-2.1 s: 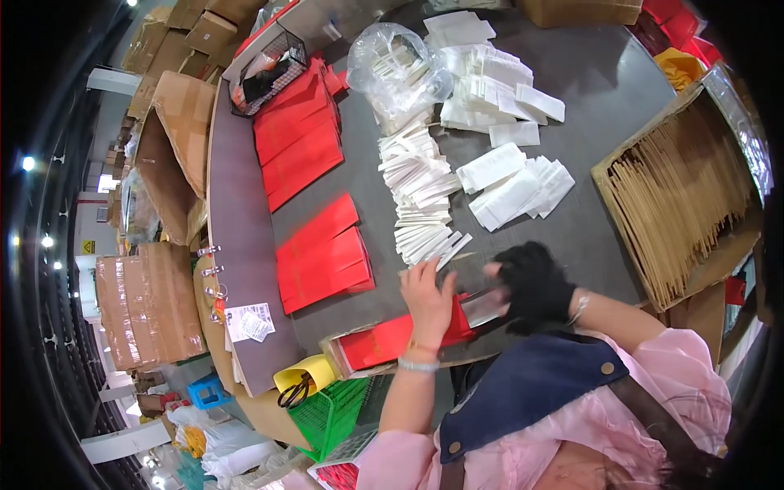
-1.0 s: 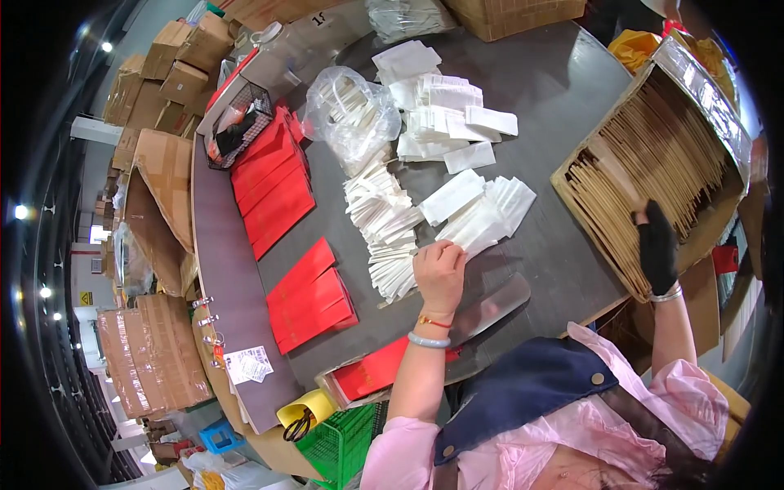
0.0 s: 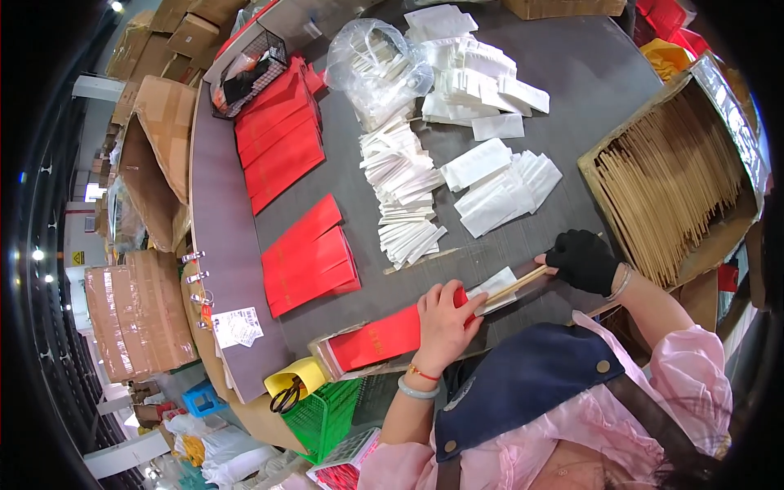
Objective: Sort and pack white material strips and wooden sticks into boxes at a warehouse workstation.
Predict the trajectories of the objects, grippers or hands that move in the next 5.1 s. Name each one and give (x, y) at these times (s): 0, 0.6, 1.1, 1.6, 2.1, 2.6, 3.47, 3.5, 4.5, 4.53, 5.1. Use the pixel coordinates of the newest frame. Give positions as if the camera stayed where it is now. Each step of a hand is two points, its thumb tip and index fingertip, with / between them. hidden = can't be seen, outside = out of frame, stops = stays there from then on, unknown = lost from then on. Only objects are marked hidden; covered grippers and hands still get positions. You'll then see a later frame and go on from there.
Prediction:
metal scoop guide: (517, 292) (517, 292) (525, 257) (495, 292) (518, 283) (518, 283) (518, 283) (518, 283) (513, 284) (507, 288) (500, 284)
red paper sleeve: (394, 334) (405, 330) (329, 283) (310, 269) (310, 269) (310, 269) (310, 269) (310, 269) hidden hidden hidden
red paper sleeve: hidden hidden (408, 329) (382, 340) (379, 339) (379, 339) (399, 335) (399, 336) (305, 263) stops
white flat packet: hidden hidden hidden hidden hidden (489, 217) (494, 289) (494, 289) hidden hidden hidden
thin white wrapped strip: hidden hidden hidden hidden (437, 242) (465, 235) hidden hidden hidden hidden hidden
left hand: (476, 322)/(481, 292) (487, 314)/(478, 276) (382, 291)/(384, 275) (456, 308)/(415, 285) (427, 254)/(423, 253) (475, 238)/(466, 232) (481, 318)/(470, 280) (480, 318)/(469, 281) (457, 310)/(410, 288) (457, 310)/(409, 288) (421, 259)/(418, 260)
right hand: (552, 273)/(544, 266) (525, 277)/(525, 272) (536, 280)/(539, 239) (502, 316)/(495, 278) (649, 212)/(657, 197) (668, 215)/(670, 210) (535, 267)/(537, 261) (535, 267)/(538, 261) (522, 308)/(519, 266) (518, 311)/(516, 269) (616, 231)/(623, 206)

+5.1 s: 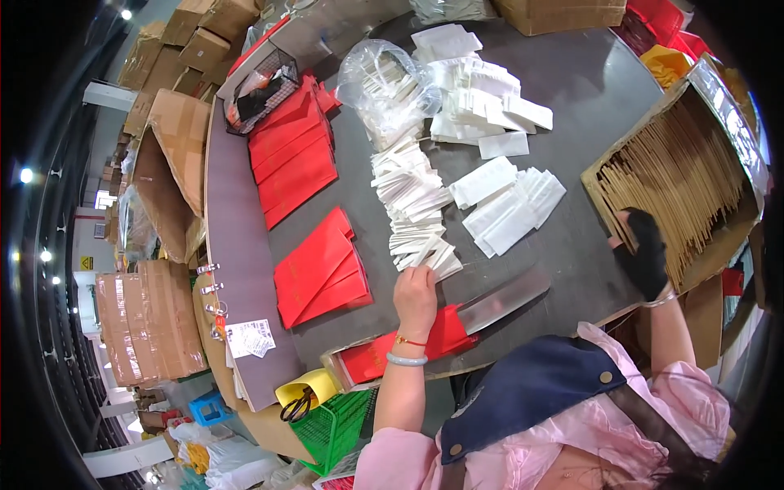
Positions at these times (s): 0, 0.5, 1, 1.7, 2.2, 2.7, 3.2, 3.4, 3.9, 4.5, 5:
metal scoop guide: (505, 300) (505, 300) (505, 300) (509, 284) (525, 282) (487, 316) (515, 296) stops
red paper sleeve: (386, 352) (386, 352) (396, 347) (412, 341) (329, 300) stops
red paper sleeve: hidden hidden hidden hidden (390, 352) (392, 350) (392, 349) (392, 349) (392, 349) (393, 346) (410, 342)
white flat packet: hidden (504, 228) (502, 301) hidden hidden hidden hidden hidden hidden hidden hidden
white flat packet: hidden hidden hidden hidden hidden hidden (504, 230) (500, 230) (501, 303) (504, 298) hidden
left hand: (431, 273)/(428, 274) (497, 246)/(488, 238) (482, 321)/(474, 297) (483, 320)/(485, 290) (460, 318)/(421, 297) (462, 312)/(432, 291) (472, 256)/(466, 253) (489, 245)/(479, 238) (487, 312)/(478, 298) (470, 340)/(456, 305) (483, 316)/(475, 281)
right hand: (619, 242)/(625, 217) (662, 232)/(666, 224) (569, 276)/(559, 267) (503, 312)/(497, 281) (535, 303)/(535, 263) (488, 334)/(481, 297) (667, 230)/(672, 221) (663, 232)/(666, 226) (661, 234)/(664, 227) (559, 282)/(548, 272) (499, 303)/(494, 291)

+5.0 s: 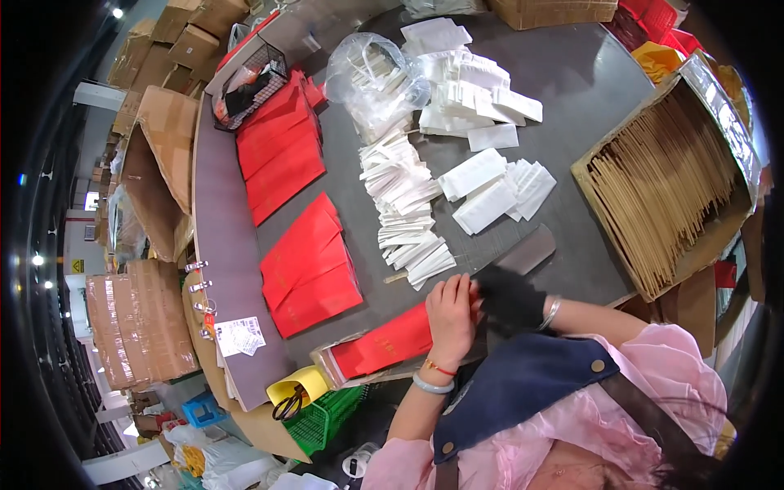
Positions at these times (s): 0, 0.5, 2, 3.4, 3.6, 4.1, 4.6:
metal scoop guide: (521, 258) (518, 256) (502, 290) stops
red paper sleeve: (402, 337) (323, 285) (321, 270) stops
red paper sleeve: hidden (377, 347) (377, 347) (377, 347) (377, 347) (382, 341) (407, 338)
pair of wooden chopsticks: hidden hidden hidden hidden (647, 183) (497, 274) hidden
white flat packet: hidden hidden hidden (481, 210) (481, 225) (495, 289) hidden
left hand: (474, 309)/(465, 274) (388, 296)/(385, 278) (422, 271)/(418, 270) (473, 233)/(464, 223) (480, 252)/(471, 243) (464, 325)/(446, 294) (483, 309)/(474, 280)
right hand: (490, 296)/(485, 284) (528, 282)/(528, 241) (632, 221)/(637, 205) (663, 212)/(665, 207) (653, 216)/(646, 220) (547, 264)/(539, 257) (496, 303)/(493, 285)

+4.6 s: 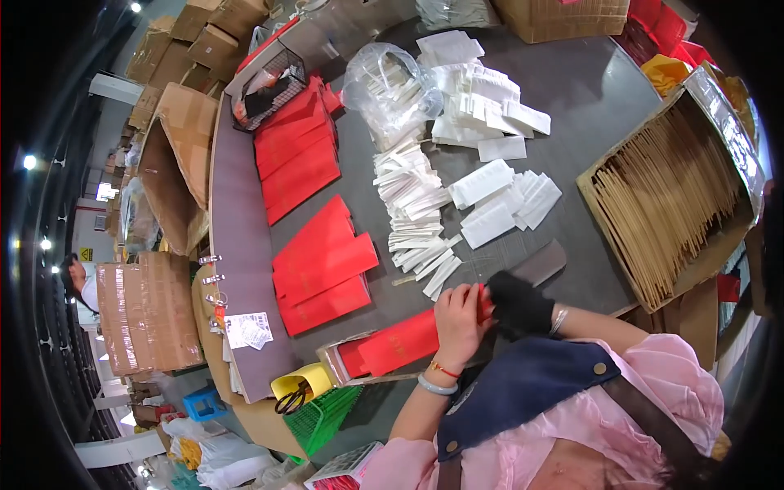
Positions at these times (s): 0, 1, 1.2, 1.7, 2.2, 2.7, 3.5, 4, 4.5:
metal scoop guide: (533, 269) (498, 301) (479, 310) (507, 294) (507, 294) (507, 294) (507, 294) (519, 262) (499, 298)
red paper sleeve: (410, 339) (322, 288) (322, 288) (322, 288) (322, 288) (322, 288) (322, 288) hidden hidden
red paper sleeve: hidden (386, 347) (388, 343) (382, 346) (382, 346) (390, 343) (409, 338) (339, 292) (321, 293)
red paper sleeve: hidden hidden hidden hidden hidden hidden hidden (415, 335) (384, 348)
white flat packet: hidden hidden hidden (490, 224) (486, 225) (495, 299) hidden hidden hidden
left hand: (485, 314)/(477, 286) (463, 318)/(419, 294) (454, 305)/(426, 284) (430, 278)/(426, 278) (475, 246)/(465, 232) (473, 323)/(460, 298) (481, 315)/(473, 278) (394, 295)/(396, 279) (460, 318)/(414, 297)
right hand: (498, 309)/(496, 292) (512, 321)/(504, 288) (495, 323)/(480, 285) (657, 245)/(661, 234) (662, 240)/(664, 235) (549, 286)/(535, 276) (490, 306)/(486, 283) (529, 290)/(530, 252) (509, 320)/(507, 285)

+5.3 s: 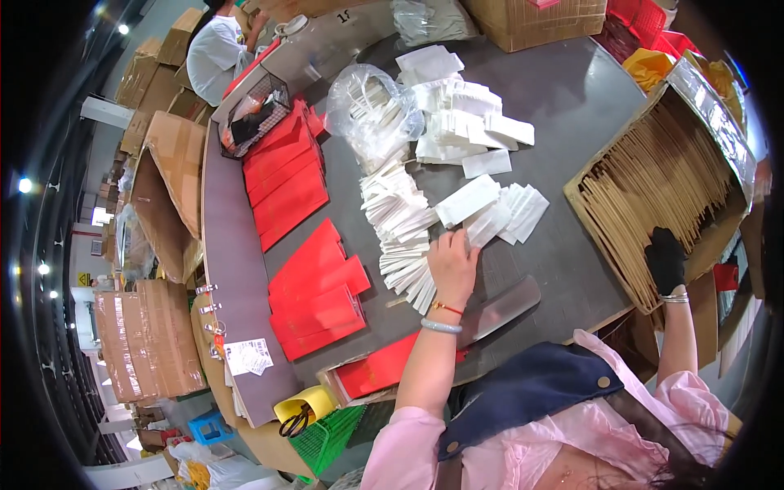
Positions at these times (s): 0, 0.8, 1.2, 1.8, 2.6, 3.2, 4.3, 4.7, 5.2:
metal scoop guide: (500, 310) (500, 310) (500, 310) (495, 311) (481, 323) (501, 313) stops
red paper sleeve: (382, 366) (382, 366) (388, 365) (407, 358) (305, 263) stops
red paper sleeve: hidden hidden hidden hidden (389, 362) (381, 365) (381, 365) (388, 365) (409, 357)
pair of wooden chopsticks: hidden (546, 258) (503, 312) hidden hidden hidden hidden hidden hidden
pair of wooden chopsticks: hidden hidden hidden hidden hidden hidden (544, 241) (506, 310) hidden
white flat packet: (486, 225) (490, 276) (488, 319) hidden hidden hidden hidden hidden hidden
thin white wrapped strip: hidden hidden hidden hidden hidden (442, 286) (460, 277) hidden hidden
left hand: (473, 249)/(465, 237) (479, 299)/(470, 295) (471, 346)/(456, 316) (472, 335)/(477, 317) (457, 331)/(416, 310) (435, 298)/(429, 297) (460, 288)/(453, 281) (467, 346)/(453, 318) (481, 335)/(472, 299)
right hand: (650, 247)/(653, 235) (591, 262)/(584, 255) (535, 302)/(529, 293) (509, 323)/(502, 286) (489, 345)/(483, 308) (650, 244)/(656, 237) (570, 263)/(565, 258) (535, 296)/(528, 290) (490, 327)/(481, 307)

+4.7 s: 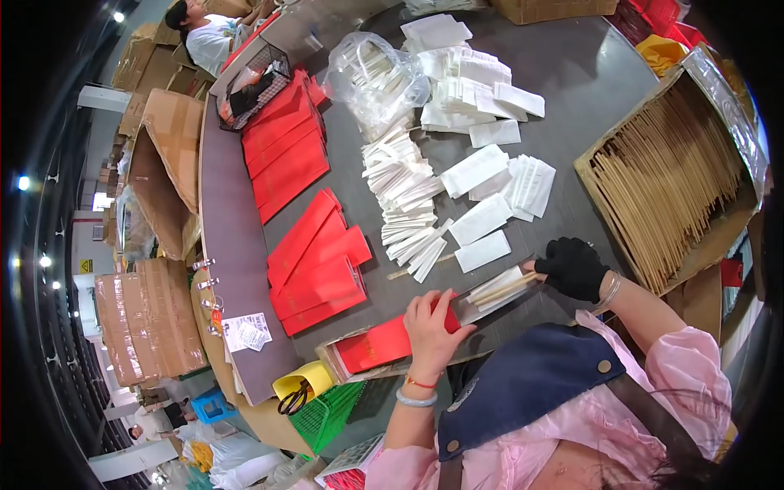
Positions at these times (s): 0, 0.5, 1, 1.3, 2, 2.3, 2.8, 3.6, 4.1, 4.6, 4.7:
metal scoop guide: (512, 292) (512, 292) (513, 264) (514, 282) (502, 289) (502, 289) (502, 289) (502, 289) (504, 281) (519, 269) (518, 274)
red paper sleeve: (386, 343) (408, 335) (324, 284) (314, 297) (314, 297) (314, 297) (314, 297) (314, 297) (314, 297) hidden hidden
red paper sleeve: hidden hidden (411, 331) (385, 343) (389, 343) (389, 343) (389, 343) (393, 336) (406, 333) (310, 288) (310, 288)
white flat packet: (483, 251) (483, 251) (483, 251) (483, 251) (483, 251) (483, 251) (493, 247) (500, 289) hidden hidden hidden
left hand: (468, 324)/(454, 295) (483, 313)/(474, 276) (410, 301)/(396, 283) (460, 312)/(415, 291) (428, 257)/(426, 259) (450, 262)/(449, 261) (467, 260)/(462, 251) (480, 316)/(459, 285) (484, 307)/(481, 276) (443, 304)/(406, 281) (460, 308)/(413, 287)
right hand: (539, 274)/(532, 268) (492, 306)/(483, 284) (538, 283)/(538, 241) (531, 300)/(528, 262) (518, 205)/(518, 184) (622, 200)/(625, 188) (657, 212)/(660, 197) (560, 259)/(550, 248) (502, 302)/(496, 272) (532, 288)/(532, 249) (530, 294)/(528, 255)

